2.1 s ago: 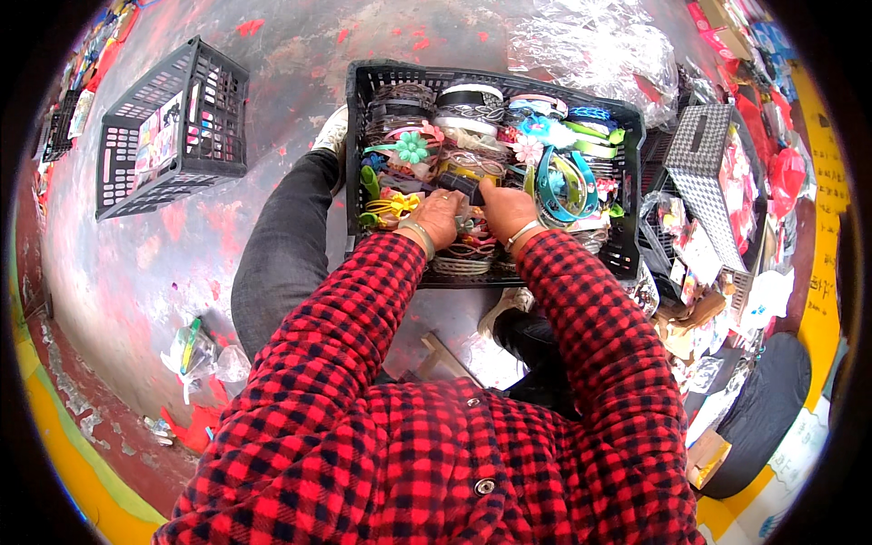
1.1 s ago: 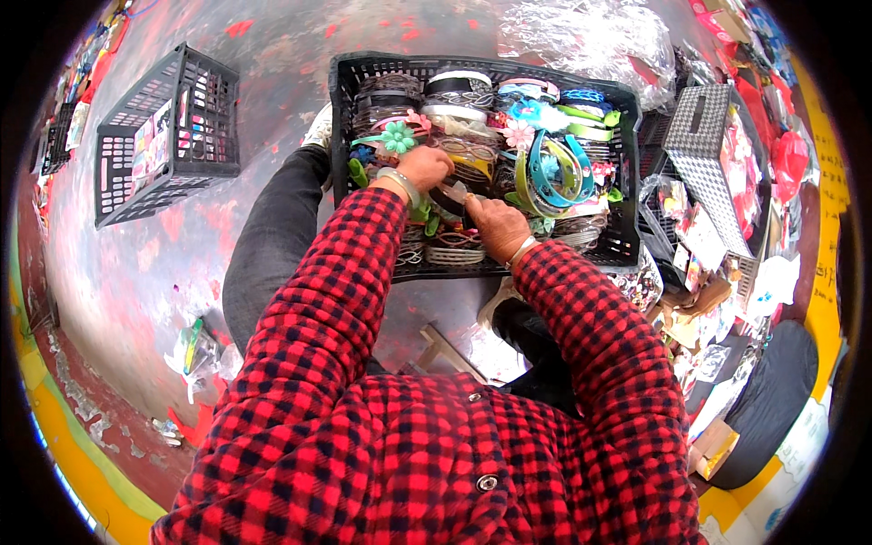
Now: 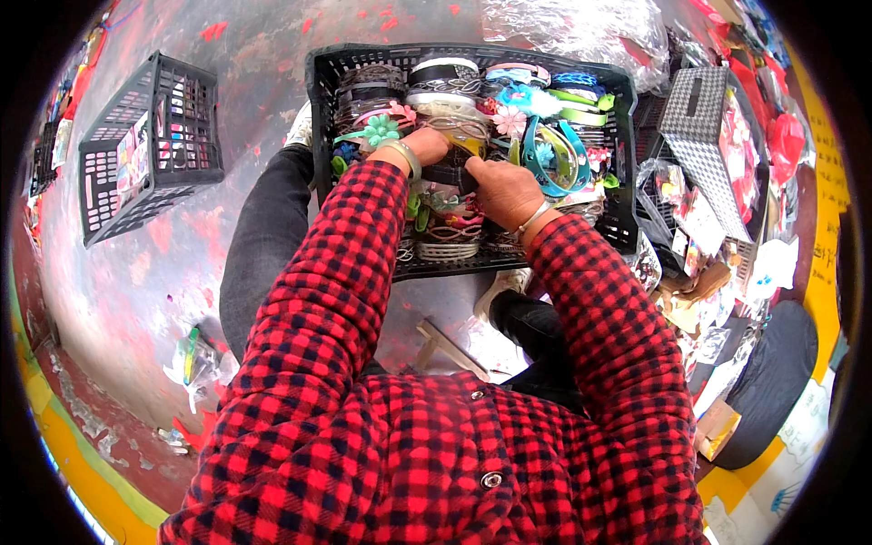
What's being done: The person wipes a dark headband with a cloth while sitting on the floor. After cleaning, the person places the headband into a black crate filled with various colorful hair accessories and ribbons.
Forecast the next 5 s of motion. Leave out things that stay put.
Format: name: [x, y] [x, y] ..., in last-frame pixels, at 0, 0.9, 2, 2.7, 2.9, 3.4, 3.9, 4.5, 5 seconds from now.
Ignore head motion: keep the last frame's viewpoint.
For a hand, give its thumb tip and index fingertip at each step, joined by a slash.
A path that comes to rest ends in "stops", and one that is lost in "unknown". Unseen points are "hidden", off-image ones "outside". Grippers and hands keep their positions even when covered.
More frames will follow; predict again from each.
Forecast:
dark plaid headband: [450, 173] [469, 133] [453, 162] [450, 157] [441, 162] [445, 157] [467, 166] [474, 165] [474, 165]
wide blue cut-out headband: [556, 157] [556, 157] [556, 157] [556, 157] [556, 157] [556, 157] [550, 185] [566, 164] [563, 159]
bunch of lime green headbands: [542, 159] [542, 159] [542, 159] [542, 159] [542, 159] [542, 159] [530, 196] [536, 176] [536, 173]
left hand: [438, 151]/[443, 147] [442, 118]/[451, 130] [446, 117]/[453, 142] [445, 137]/[447, 135] [449, 132]/[447, 138] [446, 133]/[443, 145] [449, 163]/[450, 150] [438, 184]/[444, 160] [457, 172]/[463, 151]
right hand: [481, 182]/[477, 174] [501, 157]/[507, 139] [488, 177]/[483, 167] [474, 163]/[472, 159] [455, 168]/[457, 162] [458, 161]/[456, 161] [534, 133]/[520, 120] [551, 202]/[545, 189] [568, 192]/[570, 174]

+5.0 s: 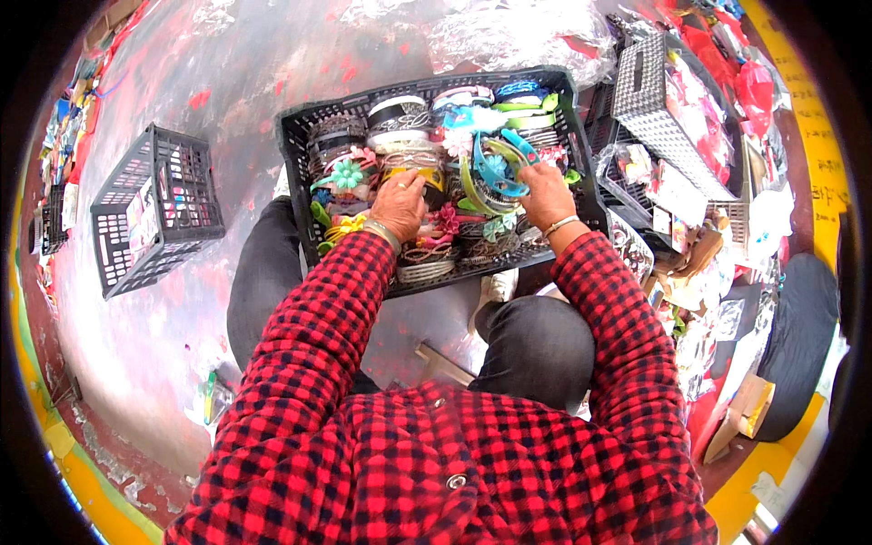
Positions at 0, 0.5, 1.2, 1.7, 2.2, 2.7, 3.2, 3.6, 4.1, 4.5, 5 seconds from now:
wide blue cut-out headband: [501, 163] [566, 139] [592, 182] [606, 182] [602, 179] [584, 178] [535, 181] [499, 185] [484, 183] stops
bunch of lime green headbands: [482, 183] [497, 178] [502, 175] [406, 109] [370, 137] stops
thin black wavy headband: hidden hidden hidden [399, 86] [365, 114] stops
left hand: [420, 199]/[422, 179] [422, 214]/[421, 181] [482, 211]/[489, 201] [415, 152]/[412, 140] [464, 201]/[474, 179] [470, 216]/[483, 196] [469, 218]/[484, 196] [464, 223]/[485, 204] stops
right hand: [526, 196]/[524, 178] [570, 165]/[573, 155] [594, 200]/[604, 191] [605, 200]/[615, 191] [601, 197]/[616, 188] [586, 197]/[599, 182] [562, 216]/[569, 176] [529, 203]/[515, 166] [501, 196]/[492, 171] [500, 193]/[492, 169] [496, 194]/[486, 164]

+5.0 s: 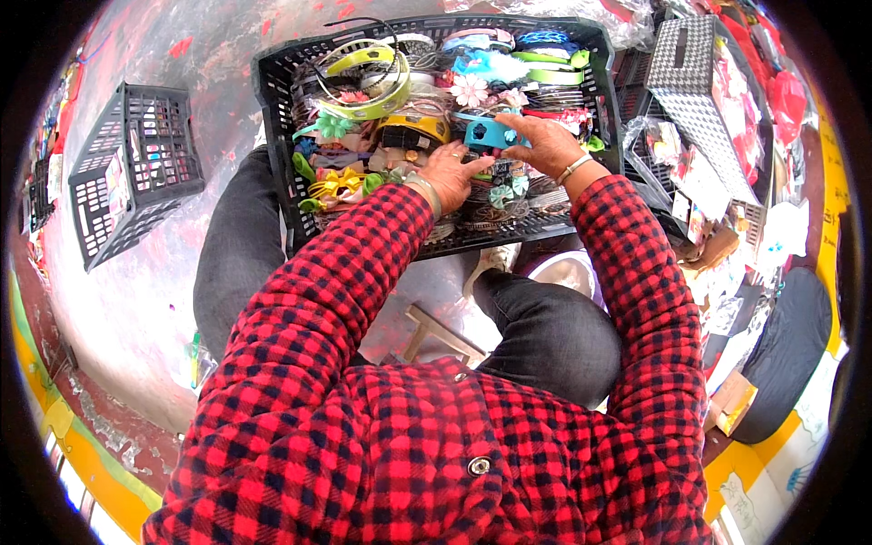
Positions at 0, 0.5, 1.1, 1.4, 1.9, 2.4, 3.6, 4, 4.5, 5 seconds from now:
wide blue cut-out headband: [493, 134] [507, 126] [509, 148] [506, 133] [513, 132] [502, 130] [478, 137] [468, 139] [489, 138] [511, 150]
left hand: [465, 178]/[490, 158] [472, 153]/[459, 142] [459, 144]/[462, 124] [456, 134]/[453, 120] [455, 135]/[456, 121] [460, 141]/[456, 118] [454, 178]/[464, 161] [455, 178]/[465, 158] [454, 170]/[467, 142] [476, 160]/[495, 134]
right hand: [509, 154]/[500, 118] [521, 145]/[536, 118] [528, 163]/[533, 140] [527, 149]/[530, 134] [523, 162]/[537, 119] [519, 153]/[519, 127] [498, 153]/[489, 133] [488, 156]/[479, 138] [539, 130]/[532, 122] [517, 183]/[507, 160]

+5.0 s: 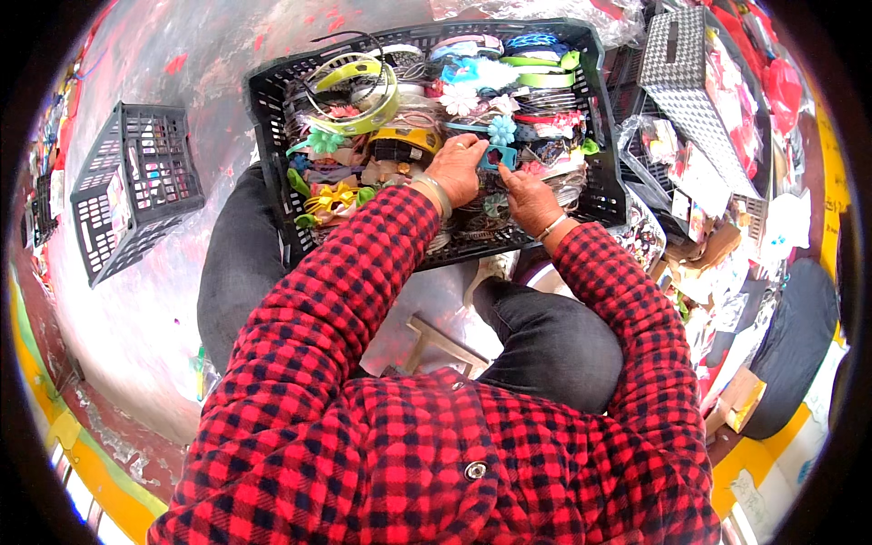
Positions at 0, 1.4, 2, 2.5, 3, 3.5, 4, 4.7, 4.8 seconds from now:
wide blue cut-out headband: [499, 158] [490, 153] [481, 153] [475, 147] stops
left hand: [469, 169]/[487, 141] [468, 181]/[479, 152] [456, 189]/[480, 174] [458, 199]/[486, 172] [470, 185]/[485, 152] [458, 234]/[450, 218] [420, 266]/[422, 261] [381, 150]/[377, 159] [358, 98]/[355, 90]
right hand: [512, 189]/[501, 167] [502, 179]/[498, 159] [507, 177]/[494, 148] [527, 177]/[519, 165] [511, 189]/[502, 160] [526, 208]/[526, 194] [524, 242]/[527, 231] [519, 235]/[515, 218] [521, 230]/[515, 216]

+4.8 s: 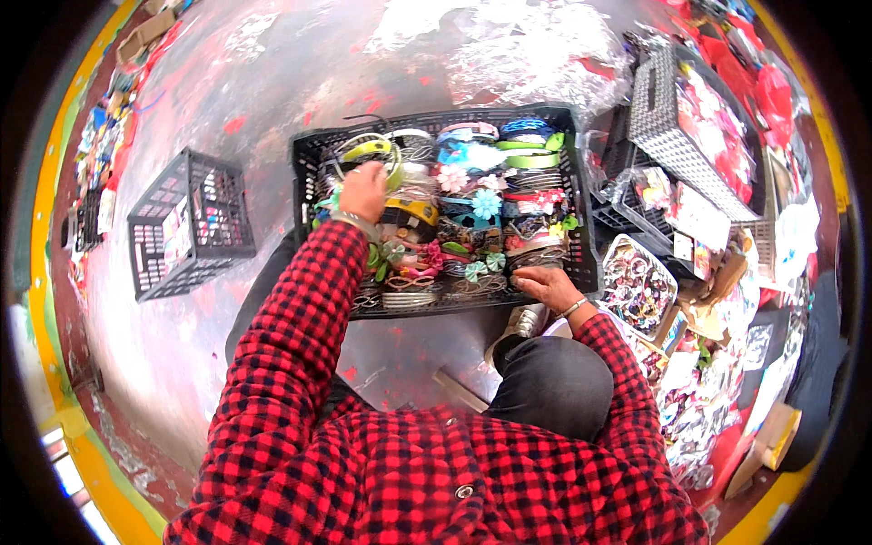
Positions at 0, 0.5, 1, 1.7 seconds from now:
thin black wavy headband: [368, 138] [375, 136] [537, 261] [591, 199]
left hand: [383, 174]/[381, 167] [373, 150]/[374, 141] [508, 288]/[526, 278] [514, 246]/[517, 225]
right hand: [520, 284]/[517, 274] [531, 276]/[528, 267] [553, 290]/[547, 265] [614, 227]/[615, 213]

